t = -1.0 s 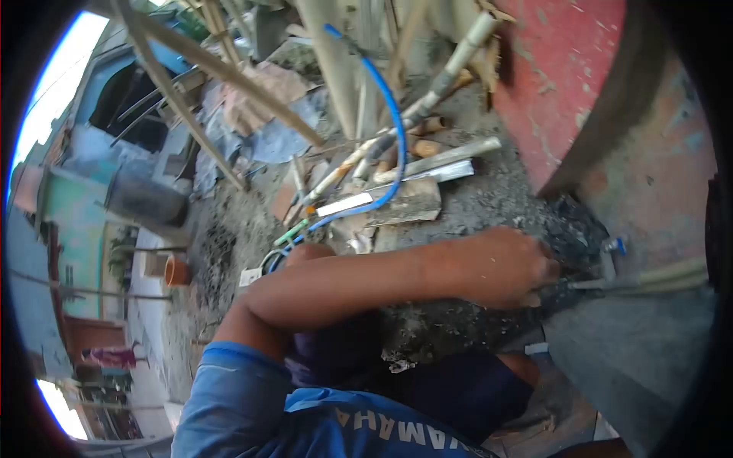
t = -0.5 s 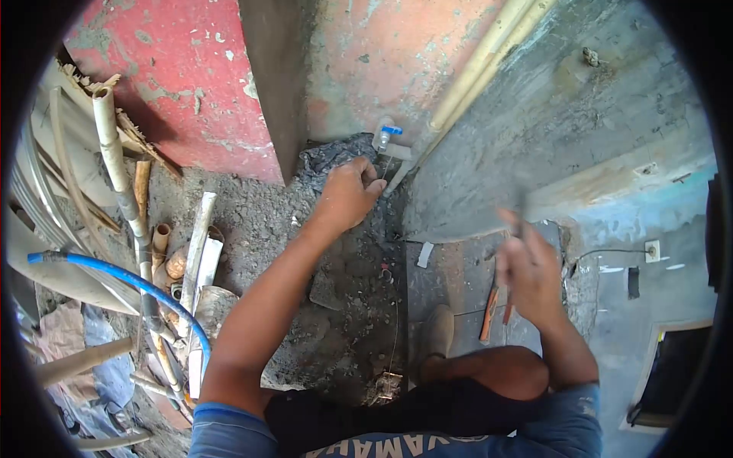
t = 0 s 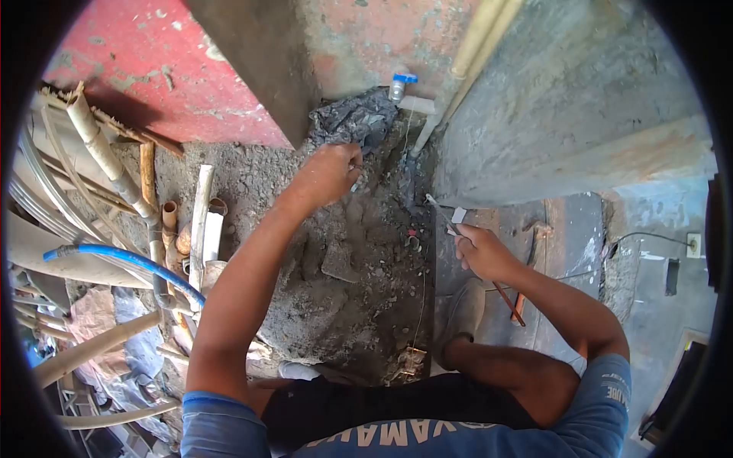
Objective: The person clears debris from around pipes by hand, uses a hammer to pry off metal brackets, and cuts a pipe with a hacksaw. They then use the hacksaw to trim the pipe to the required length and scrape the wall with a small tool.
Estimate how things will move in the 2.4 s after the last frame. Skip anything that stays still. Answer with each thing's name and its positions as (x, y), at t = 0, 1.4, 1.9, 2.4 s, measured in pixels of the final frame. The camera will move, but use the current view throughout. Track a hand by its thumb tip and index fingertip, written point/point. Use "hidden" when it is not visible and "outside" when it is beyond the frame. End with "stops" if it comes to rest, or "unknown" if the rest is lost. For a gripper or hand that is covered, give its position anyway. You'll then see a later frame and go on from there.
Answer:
orange hacksaw blade: (478, 262) (424, 184) (421, 201) (426, 201)
left hand: (354, 170)/(352, 162) (476, 42)/(483, 30) (481, 42)/(477, 30) (478, 43)/(471, 31)
right hand: (457, 240)/(452, 235) (448, 137)/(458, 122) (438, 150)/(444, 139) (434, 143)/(432, 135)

